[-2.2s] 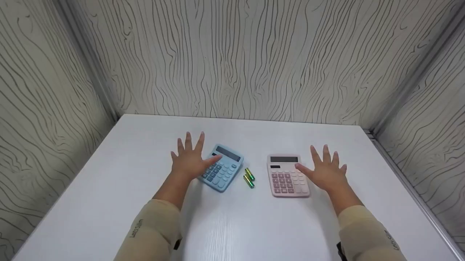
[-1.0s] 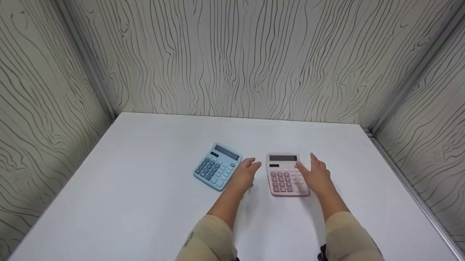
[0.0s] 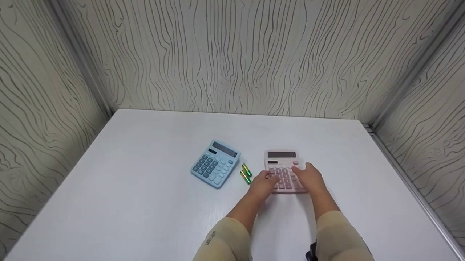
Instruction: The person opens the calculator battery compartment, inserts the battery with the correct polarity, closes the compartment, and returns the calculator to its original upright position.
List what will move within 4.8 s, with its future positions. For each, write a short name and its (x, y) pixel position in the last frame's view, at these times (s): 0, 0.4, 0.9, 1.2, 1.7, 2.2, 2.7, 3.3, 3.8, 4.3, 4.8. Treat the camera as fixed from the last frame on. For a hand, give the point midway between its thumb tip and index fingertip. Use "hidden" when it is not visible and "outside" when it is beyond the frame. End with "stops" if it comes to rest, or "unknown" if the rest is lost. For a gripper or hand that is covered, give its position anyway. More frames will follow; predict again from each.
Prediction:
pink calculator: (285, 171) (286, 174) (286, 178) (286, 179) (283, 174) (273, 165) (259, 161) (249, 159) (245, 159) (243, 158) (248, 155)
left hand: (279, 179) (275, 181) (276, 185) (275, 185) (272, 180) (260, 171) (251, 169) (247, 170) (250, 171) (248, 169) (255, 164)
right hand: (306, 171) (308, 179) (310, 184) (310, 185) (306, 180) (295, 173) (283, 166) (267, 171) (261, 172) (259, 166) (269, 153)

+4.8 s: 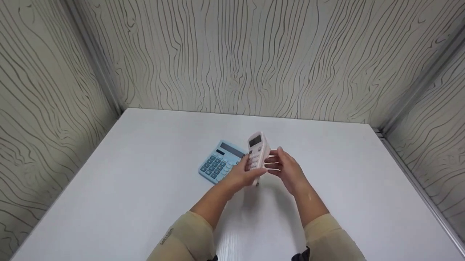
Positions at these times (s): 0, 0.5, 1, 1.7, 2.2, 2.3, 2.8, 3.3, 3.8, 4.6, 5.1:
pink calculator: (256, 157) (254, 157) (254, 160) (256, 162) (258, 173) (257, 177) (255, 196) (255, 210) stops
pink battery cover: hidden hidden (262, 150) (261, 149) (261, 161) (259, 165) (256, 183) (255, 196) (254, 199) stops
left hand: (263, 167) (259, 161) (260, 168) (252, 156) (250, 170) (248, 174) (244, 193) (243, 206) (243, 211) stops
right hand: (278, 156) (271, 156) (266, 156) (271, 157) (273, 166) (273, 169) (270, 188) (268, 203) (269, 206) (268, 205) (259, 204)

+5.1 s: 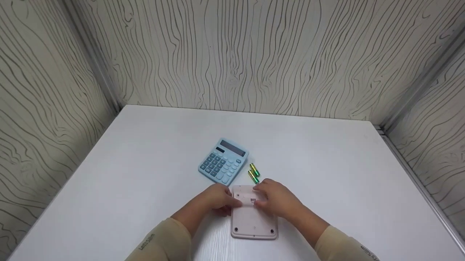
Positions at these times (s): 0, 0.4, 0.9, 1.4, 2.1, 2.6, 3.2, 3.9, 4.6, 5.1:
pink battery cover: (252, 197) (251, 197) (250, 196) (250, 192) (251, 188) (265, 180) (275, 182) stops
right hand: (259, 202) (258, 204) (258, 205) (257, 202) (260, 199) (274, 191) (284, 191) (283, 194) (275, 186) (261, 180)

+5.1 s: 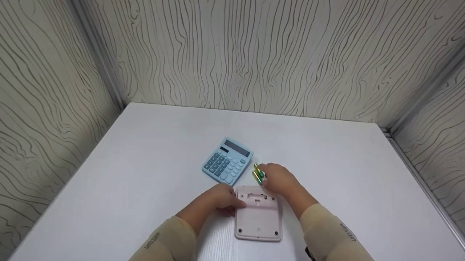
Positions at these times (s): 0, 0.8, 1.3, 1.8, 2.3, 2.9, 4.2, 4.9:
green and gold battery: (257, 178) (255, 176) (254, 175) (260, 168) (263, 166) (260, 187) (252, 193) (251, 195)
right hand: (265, 181) (259, 182) (258, 181) (263, 175) (264, 175) (264, 189) (255, 201) (253, 204)

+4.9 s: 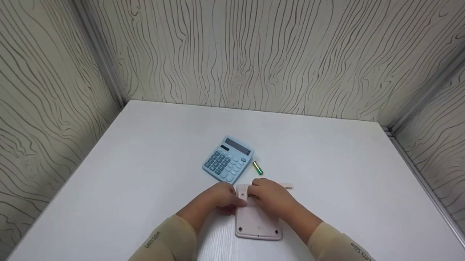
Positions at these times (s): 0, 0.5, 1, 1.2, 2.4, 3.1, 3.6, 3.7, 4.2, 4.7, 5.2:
pink battery cover: (287, 186) (287, 186) (287, 186) (287, 186) (287, 186) (279, 186) (280, 186) (280, 186) (279, 183) (260, 186) (255, 191)
right hand: (254, 203) (255, 203) (257, 203) (257, 202) (277, 185) (286, 194) (289, 192) (289, 192) (289, 190) (269, 194) (264, 199)

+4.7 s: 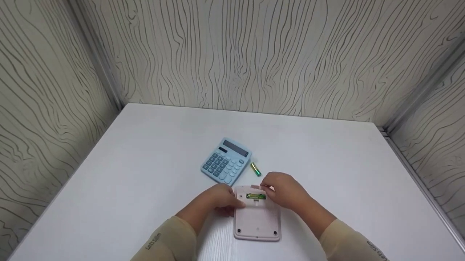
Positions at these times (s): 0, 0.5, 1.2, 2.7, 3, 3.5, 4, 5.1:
pink battery cover: (258, 187) (253, 192) (252, 192) (252, 196) (252, 196) (252, 197) (256, 198) (256, 198)
right hand: (267, 195) (263, 200) (262, 206) (260, 207) (260, 208) (261, 210) (268, 205) (276, 206)

